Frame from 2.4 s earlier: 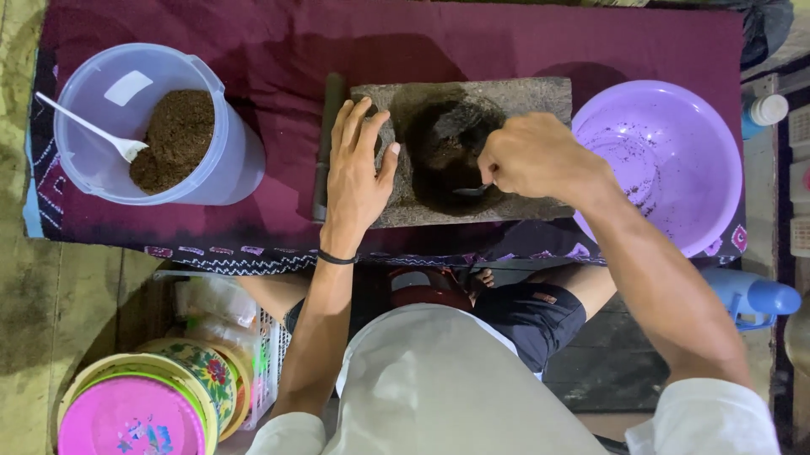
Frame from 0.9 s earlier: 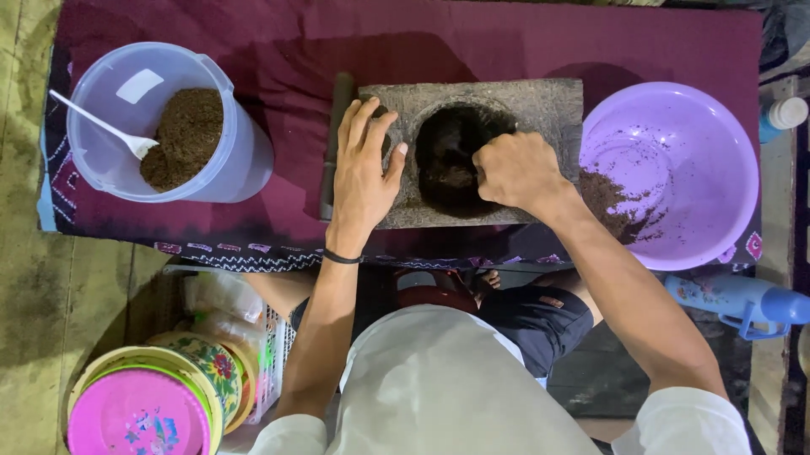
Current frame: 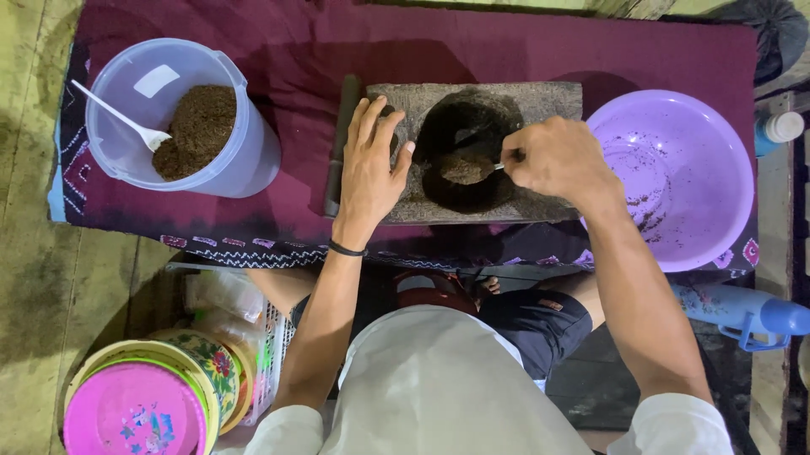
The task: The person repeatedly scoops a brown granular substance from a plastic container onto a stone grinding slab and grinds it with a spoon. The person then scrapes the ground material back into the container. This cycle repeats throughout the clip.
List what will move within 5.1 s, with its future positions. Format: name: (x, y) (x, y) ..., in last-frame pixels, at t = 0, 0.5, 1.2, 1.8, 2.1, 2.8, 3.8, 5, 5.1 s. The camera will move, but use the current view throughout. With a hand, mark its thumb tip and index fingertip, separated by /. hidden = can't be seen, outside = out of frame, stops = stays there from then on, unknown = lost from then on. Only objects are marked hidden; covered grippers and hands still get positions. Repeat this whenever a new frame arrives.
metal spoon: (491, 167) (520, 145) (527, 128) (461, 113) (345, 95) (209, 110) (195, 118) (247, 92) (300, 91)
left hand: (409, 143)/(402, 116) (410, 112)/(413, 90) (426, 100)/(469, 90) (377, 88)/(423, 71) (263, 91)/(303, 66) (101, 121)/(98, 103) (80, 139)/(75, 117) (141, 109)/(135, 100) (158, 113)/(152, 101)
right hand: (516, 165)/(508, 158) (555, 142)/(542, 140) (564, 117)/(539, 123) (496, 98)/(478, 115) (365, 66)/(357, 86) (249, 119)/(227, 105) (216, 106)/(216, 110) (286, 100)/(269, 97) (334, 102)/(320, 95)

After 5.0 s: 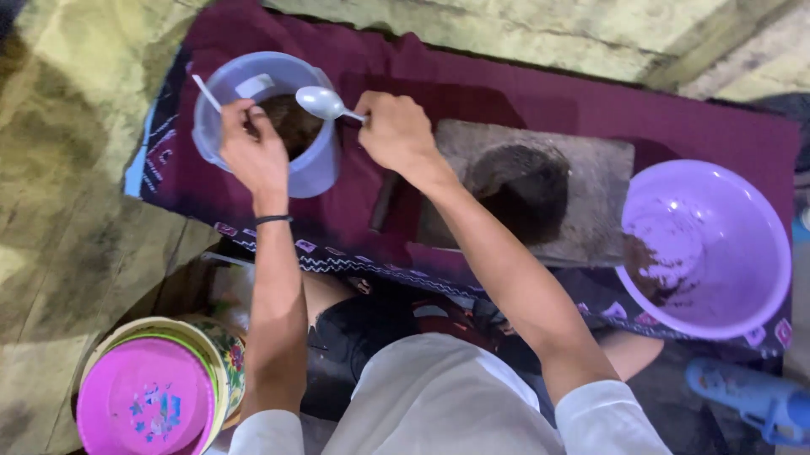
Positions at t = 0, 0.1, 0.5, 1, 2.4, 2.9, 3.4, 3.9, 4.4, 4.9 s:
metal spoon: (342, 111) (390, 117) (551, 162) (535, 168) (524, 214) (522, 218) (522, 223) (524, 204) (529, 201) (531, 195)
left hand: (252, 112)/(250, 104) (269, 117)/(268, 107) (467, 165)/(472, 136) (478, 178)/(480, 147) (477, 178)/(478, 153) (478, 177)/(478, 159) stops
right hand: (373, 123)/(358, 118) (418, 130)/(405, 123) (583, 186)/(575, 173) (565, 188)/(554, 179) (543, 218)/(533, 219) (542, 218)/(538, 217) (537, 221)/(536, 221) (545, 220)/(547, 216) (555, 216)/(544, 207) (560, 205)/(551, 202)

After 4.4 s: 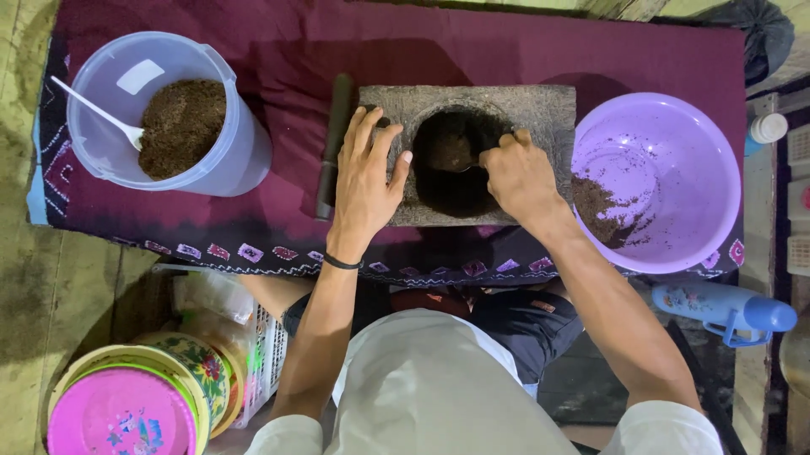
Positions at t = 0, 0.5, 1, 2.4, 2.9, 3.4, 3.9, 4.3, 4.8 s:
metal spoon: (472, 162) (472, 155) (472, 150) (489, 154) (509, 145) (505, 145) (466, 133) (289, 99) (195, 124)
left hand: (406, 153)/(400, 130) (407, 154)/(401, 131) (407, 153)/(400, 131) (410, 149)/(398, 126) (392, 89)/(428, 79) (421, 103)/(461, 91) (387, 102)/(428, 81) (198, 78)/(234, 50) (71, 112)/(79, 96)
right hand: (501, 174)/(488, 166) (503, 163)/(494, 161) (505, 153)/(495, 157) (519, 163)/(507, 152) (546, 151)/(534, 144) (544, 152)/(530, 144) (510, 134)/(497, 132) (332, 83)/(316, 85) (220, 118)/(208, 120)

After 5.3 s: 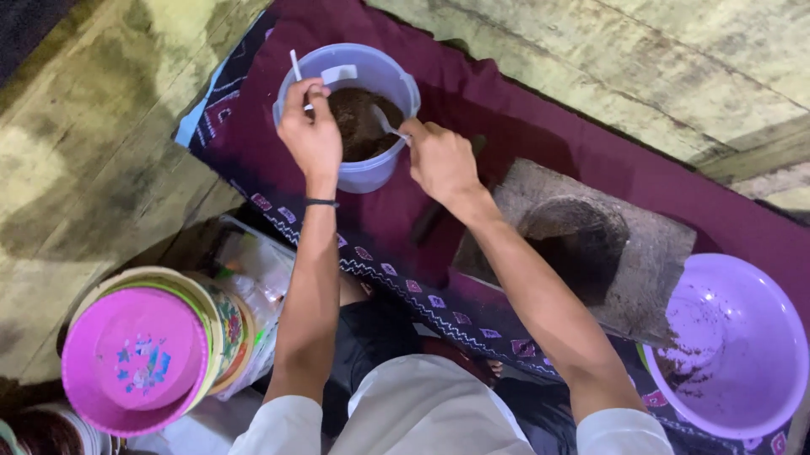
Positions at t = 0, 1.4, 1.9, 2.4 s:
metal spoon: (391, 129) (586, 250) (595, 236) (597, 217)
left hand: (312, 92)/(322, 84) (540, 220)/(548, 186) (534, 219)/(547, 192) (529, 220)/(546, 194)
right hand: (418, 149)/(406, 132) (613, 275)/(600, 254) (611, 258)/(603, 247) (624, 236)/(619, 226)

